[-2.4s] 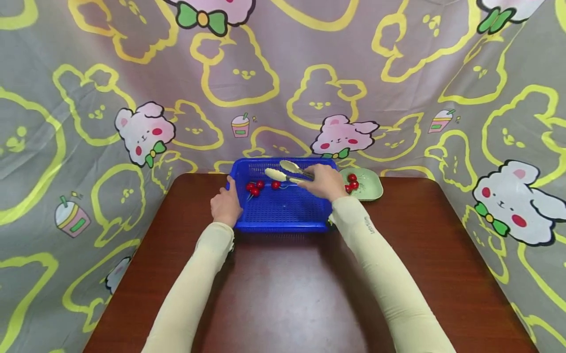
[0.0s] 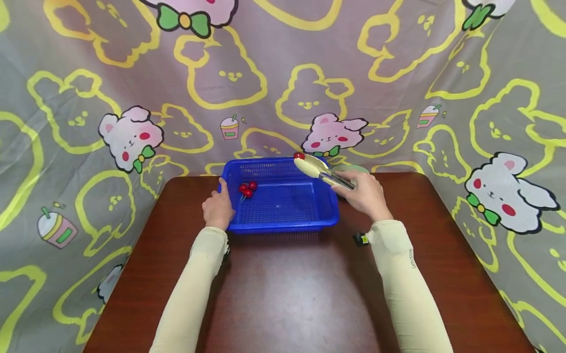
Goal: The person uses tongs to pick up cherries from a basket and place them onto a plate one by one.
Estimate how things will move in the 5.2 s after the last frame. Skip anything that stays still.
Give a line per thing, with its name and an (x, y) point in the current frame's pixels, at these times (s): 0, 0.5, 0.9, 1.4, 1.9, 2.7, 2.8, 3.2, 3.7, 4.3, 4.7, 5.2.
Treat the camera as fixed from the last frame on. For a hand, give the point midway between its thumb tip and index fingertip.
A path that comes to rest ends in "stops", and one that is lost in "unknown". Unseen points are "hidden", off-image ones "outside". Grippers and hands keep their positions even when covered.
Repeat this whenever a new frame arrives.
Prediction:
metal tongs with cream tips: (324, 174) (341, 180) (351, 180) (365, 185) (371, 192) (368, 192) (368, 192) (364, 188) (364, 188) (353, 175) (343, 174) (324, 176)
red cherry: (299, 156) (318, 155) (332, 154) (351, 158) (359, 170) (357, 176) (357, 175) (353, 173) hidden hidden hidden (350, 175)
right hand: (335, 180) (349, 188) (359, 192) (371, 196) (377, 201) (375, 202) (374, 200) (371, 195) (371, 194) (359, 184) (352, 183) (334, 185)

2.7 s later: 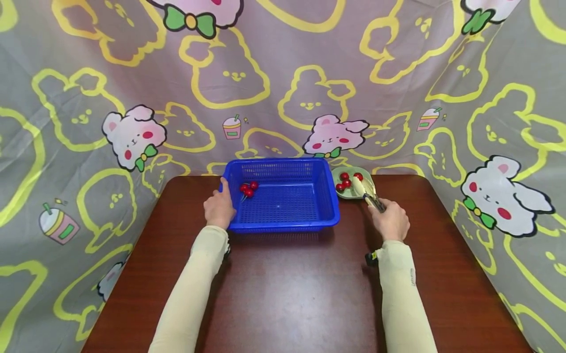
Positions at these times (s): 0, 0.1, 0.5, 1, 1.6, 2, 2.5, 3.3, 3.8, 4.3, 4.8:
metal tongs with cream tips: (369, 193) (368, 193) (365, 189) (365, 189) (354, 176) (344, 175) (326, 177) (302, 180) (285, 187) (281, 190) (279, 191)
right hand: (375, 203) (374, 201) (371, 196) (372, 195) (360, 185) (353, 184) (335, 185) (312, 188) (295, 194) (291, 196) (288, 196)

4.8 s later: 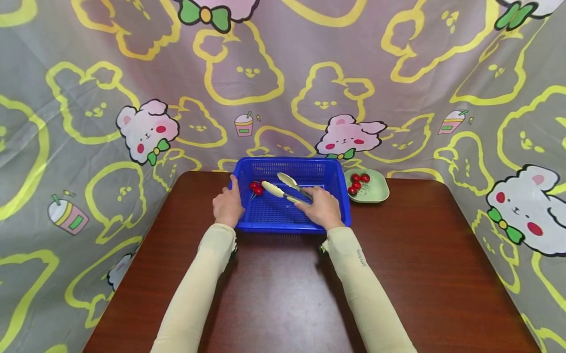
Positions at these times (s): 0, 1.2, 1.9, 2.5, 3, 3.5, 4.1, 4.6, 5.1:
metal tongs with cream tips: (289, 191) (276, 201) (277, 193) (278, 192) (279, 189) (281, 193) (285, 208) (290, 201) (302, 189)
red cherry: (258, 191) (258, 191) (260, 182) (262, 180) (272, 208) (272, 208) (271, 203) (276, 193) (286, 176)
right hand: (298, 197) (281, 204) (283, 198) (284, 196) (285, 195) (287, 199) (292, 211) (296, 206) (310, 195)

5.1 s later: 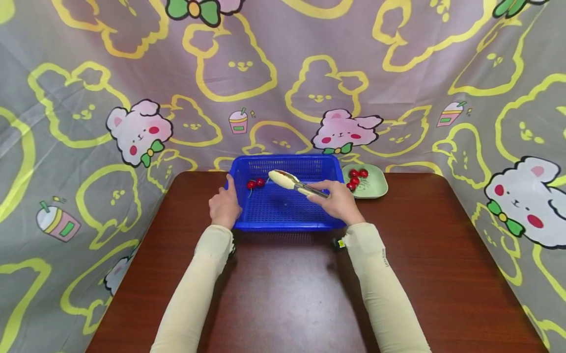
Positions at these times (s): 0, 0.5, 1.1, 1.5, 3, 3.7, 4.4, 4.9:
metal tongs with cream tips: (299, 185) (327, 176) (372, 173) (381, 181) (381, 186) (317, 178) (279, 190) (271, 192)
red cherry: (283, 174) hidden hidden hidden (360, 187) stops
right hand: (308, 192) (337, 184) (379, 182) (388, 189) (388, 194) (325, 186) (286, 195) (277, 196)

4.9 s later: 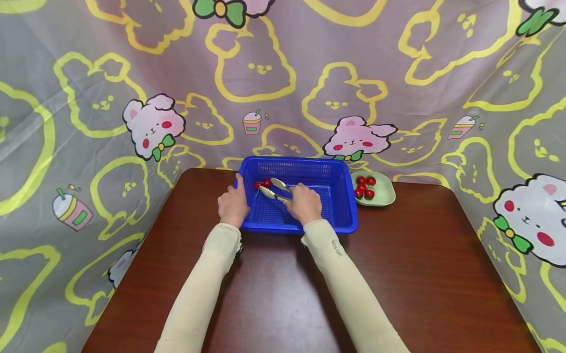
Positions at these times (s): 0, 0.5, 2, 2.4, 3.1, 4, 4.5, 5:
metal tongs with cream tips: (280, 193) (278, 193) (291, 184) (294, 184) (298, 186) (305, 184) (325, 182) (372, 183)
red cherry: (267, 183) (266, 184) (278, 174) (281, 173) (285, 174) (291, 172) (310, 167) (360, 168)
right hand: (286, 198) (283, 197) (296, 190) (298, 190) (303, 191) (310, 190) (331, 187) (378, 191)

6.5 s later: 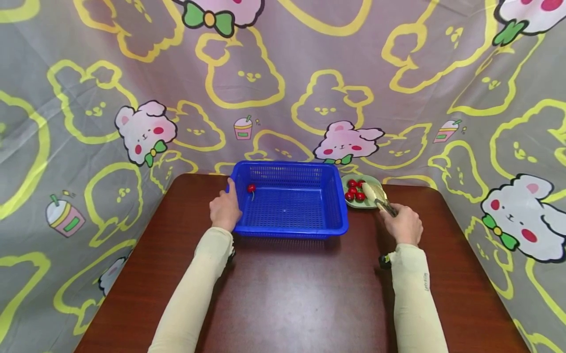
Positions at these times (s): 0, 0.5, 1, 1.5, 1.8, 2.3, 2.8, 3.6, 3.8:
metal tongs with cream tips: (379, 200) (380, 191) (362, 180) (326, 180) (313, 182) (294, 185) (282, 197) (267, 199) (266, 198)
right hand: (387, 208) (387, 199) (370, 189) (336, 190) (321, 191) (303, 193) (289, 202) (275, 204) (275, 204)

